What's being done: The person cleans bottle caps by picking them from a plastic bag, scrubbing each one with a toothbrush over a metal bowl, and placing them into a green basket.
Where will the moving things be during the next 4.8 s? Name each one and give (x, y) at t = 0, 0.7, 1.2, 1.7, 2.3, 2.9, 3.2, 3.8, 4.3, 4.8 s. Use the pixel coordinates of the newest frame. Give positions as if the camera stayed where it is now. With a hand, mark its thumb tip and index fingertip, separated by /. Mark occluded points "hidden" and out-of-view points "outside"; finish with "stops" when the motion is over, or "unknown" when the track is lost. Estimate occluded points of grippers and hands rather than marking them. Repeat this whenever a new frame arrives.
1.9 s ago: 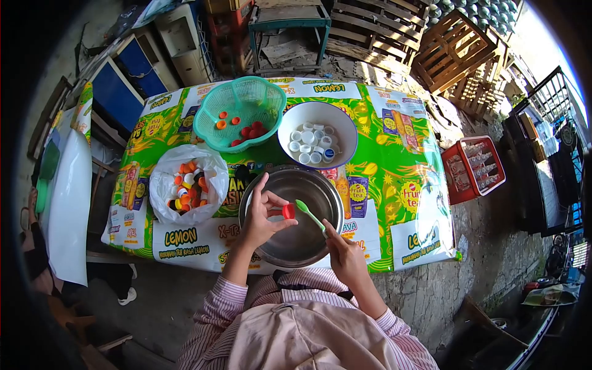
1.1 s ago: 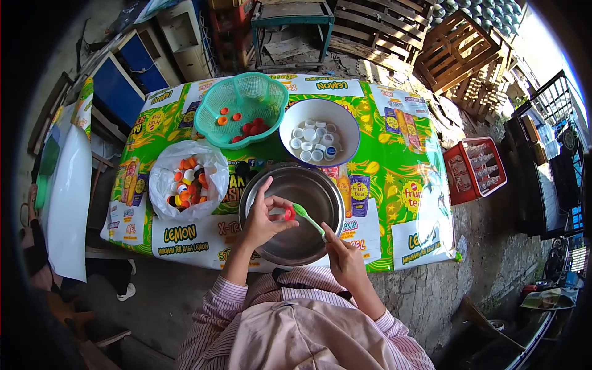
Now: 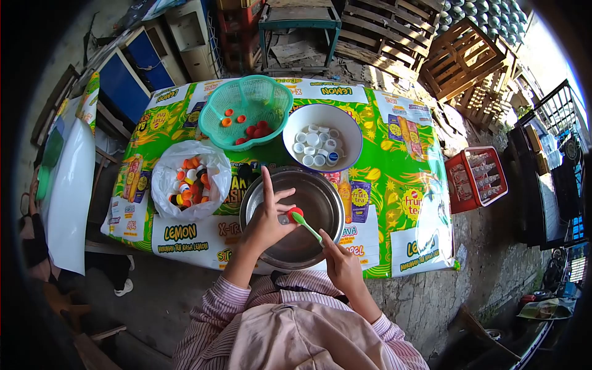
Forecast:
green toothbrush: (310, 228) (319, 224) (326, 219) (330, 223) (328, 225) (320, 225) (319, 226) (325, 219) (354, 215) (351, 217)
red bottle cap: (295, 215) (286, 204) (276, 157) (269, 121) stops
dark orange bottle cap: hidden hidden hidden hidden hidden (204, 167) (203, 168) (186, 164) (294, 220) (291, 217)
left hand: (299, 222)/(261, 168) (289, 210)/(257, 165) (264, 120)/(246, 99) (163, 166)/(165, 163) (196, 183)/(192, 168) (204, 171)/(201, 161) (201, 172)/(201, 169) (193, 166)/(183, 164) (294, 229)/(299, 216) (294, 222)/(301, 205)
right hand: (325, 254)/(323, 230) (334, 249)/(331, 227) (340, 243)/(336, 223) (347, 244)/(341, 228) (344, 248)/(339, 229) (337, 246)/(331, 226) (334, 248)/(330, 229) (337, 244)/(334, 224) (350, 242)/(353, 224) (349, 245)/(353, 227)

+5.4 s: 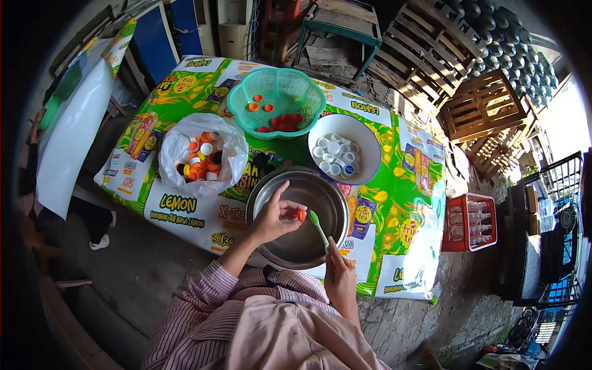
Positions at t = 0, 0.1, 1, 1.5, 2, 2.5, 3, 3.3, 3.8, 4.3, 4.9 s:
green toothbrush: (321, 231) (314, 233) (315, 232) (322, 230) (312, 232) (316, 231) (319, 231) (324, 229) (337, 236) (322, 234) (330, 232)
dark orange bottle cap: (302, 215) (302, 215) (302, 212) (304, 212) (298, 217) (299, 216) (300, 214) (302, 222) (298, 226) (275, 132) (265, 95)
left hand: (298, 222)/(289, 181) (298, 223)/(287, 183) (298, 218)/(285, 184) (301, 218)/(288, 181) (299, 227)/(291, 176) (299, 223)/(289, 171) (300, 222)/(279, 168) (301, 230)/(283, 177) (300, 235)/(303, 223) (274, 131)/(276, 124) (207, 135)/(204, 130)
right hand: (328, 261)/(330, 238) (322, 262)/(325, 238) (320, 260)/(325, 238) (324, 259)/(332, 236) (324, 260)/(326, 237) (323, 260)/(324, 237) (325, 261)/(330, 237) (329, 259)/(333, 236) (339, 263)/(344, 243) (330, 260)/(333, 241) (336, 257)/(339, 240)

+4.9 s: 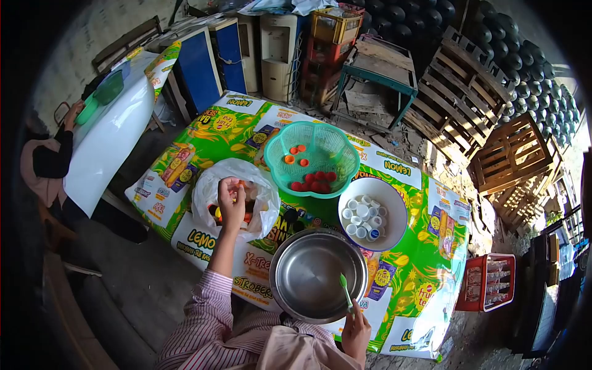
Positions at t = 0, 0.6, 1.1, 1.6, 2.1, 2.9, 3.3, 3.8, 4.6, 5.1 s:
green toothbrush: (347, 293) (339, 296) (341, 296) (354, 296) (352, 296) (343, 291) (333, 293) (335, 292) stops
dark orange bottle cap: hidden (240, 194) (238, 197) (319, 269) (325, 274) (330, 277) (327, 272) (327, 276) (323, 273) (328, 274)
left hand: (242, 186)/(240, 181) (242, 210)/(244, 202) (238, 200)/(234, 201) (323, 275)/(325, 263) (324, 279)/(339, 263) (324, 276)/(333, 271) (318, 272)/(328, 270) (319, 275)/(331, 273) (318, 273)/(328, 265) (321, 274)/(331, 269)
right hand: (348, 317)/(354, 301) (342, 319)/(347, 303) (344, 320)/(349, 304) (351, 320)/(359, 306) (352, 320)/(358, 306) (344, 319)/(350, 301) (335, 319)/(345, 300) stops

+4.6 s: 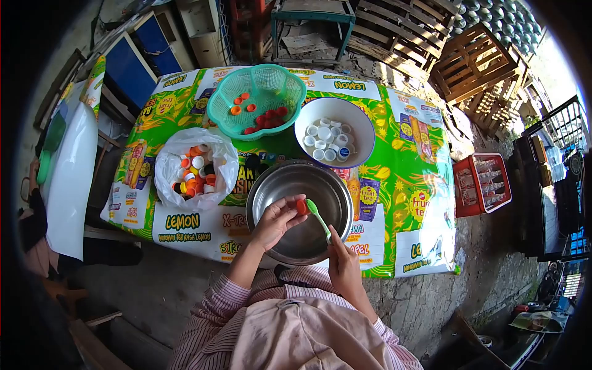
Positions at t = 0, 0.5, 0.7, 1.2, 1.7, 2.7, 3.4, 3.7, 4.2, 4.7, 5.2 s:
green toothbrush: (321, 220) (320, 218) (318, 219) (315, 222) (317, 220) (317, 216) (338, 223) (332, 225) stops
dark orange bottle cap: (301, 206) (306, 205) (302, 203) (299, 200) (300, 199) (301, 207) (301, 220) (300, 210) (254, 99) (252, 91) (252, 91)
left hand: (295, 208)/(303, 195) (298, 207)/(308, 199) (294, 205)/(305, 197) (294, 206)/(300, 197) (295, 206)/(301, 195) (290, 207)/(301, 202) (299, 225)/(305, 212) (300, 216)/(302, 202) (249, 99)/(239, 88) (181, 177)/(178, 172) (215, 178)/(205, 173)
right hand: (330, 251)/(332, 226) (331, 248)/(333, 224) (329, 249)/(331, 225) (330, 250)/(329, 226) (328, 251)/(329, 226) (328, 246)/(330, 221) (349, 251)/(350, 230) (342, 252)/(343, 230) stops

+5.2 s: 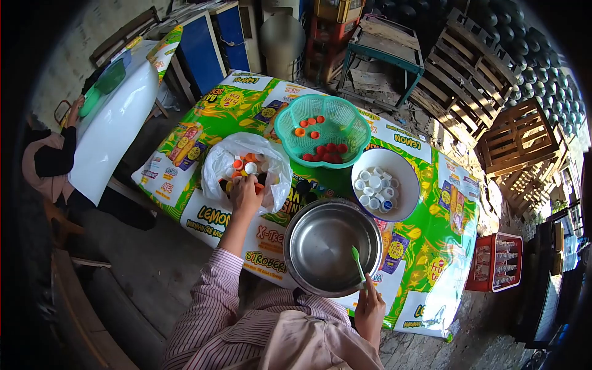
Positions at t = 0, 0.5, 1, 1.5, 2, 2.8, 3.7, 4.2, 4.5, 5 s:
green toothbrush: (360, 266) (368, 266) (373, 272) (370, 270) (369, 267) (347, 263) (359, 258) (353, 259) (355, 258) (360, 257)
bright orange bottle cap: (258, 187) (327, 228) (344, 248) (340, 246) (344, 243) (343, 241) (342, 242) (340, 242) (340, 244) (339, 247)
left hand: (263, 189)/(255, 181) (324, 239)/(326, 204) (340, 255)/(360, 225) (337, 253)/(357, 222) (345, 243)/(350, 236) (335, 239)/(343, 236) (334, 240)/(343, 235) (333, 243)/(342, 235) (336, 244)/(344, 228) (341, 250)/(347, 223)
right hand: (363, 293)/(368, 275) (367, 293)/(376, 276) (371, 298)/(381, 280) (370, 297)/(378, 280) (369, 294)/(377, 277) (352, 291)/(360, 270) (357, 288)/(366, 267) (351, 289)/(361, 266) (352, 289)/(361, 268) (361, 287)/(366, 266)

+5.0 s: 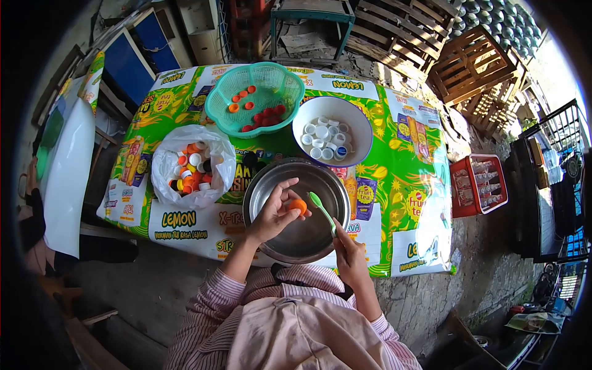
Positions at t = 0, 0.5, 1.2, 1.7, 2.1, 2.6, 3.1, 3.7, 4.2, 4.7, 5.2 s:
green toothbrush: (325, 212) (329, 211) (327, 212) (326, 214) (326, 213) (326, 213) (328, 214) (322, 219) (320, 220) (314, 223) (324, 218)
left hand: (300, 210)/(299, 180) (298, 210)/(300, 195) (292, 206)/(297, 196) (300, 210)/(304, 195) (302, 212)/(300, 193) (303, 214)/(299, 188) (303, 217)/(303, 203) (303, 218)/(299, 190) (299, 221)/(295, 186) (295, 222)/(294, 185) (301, 211)/(301, 197)

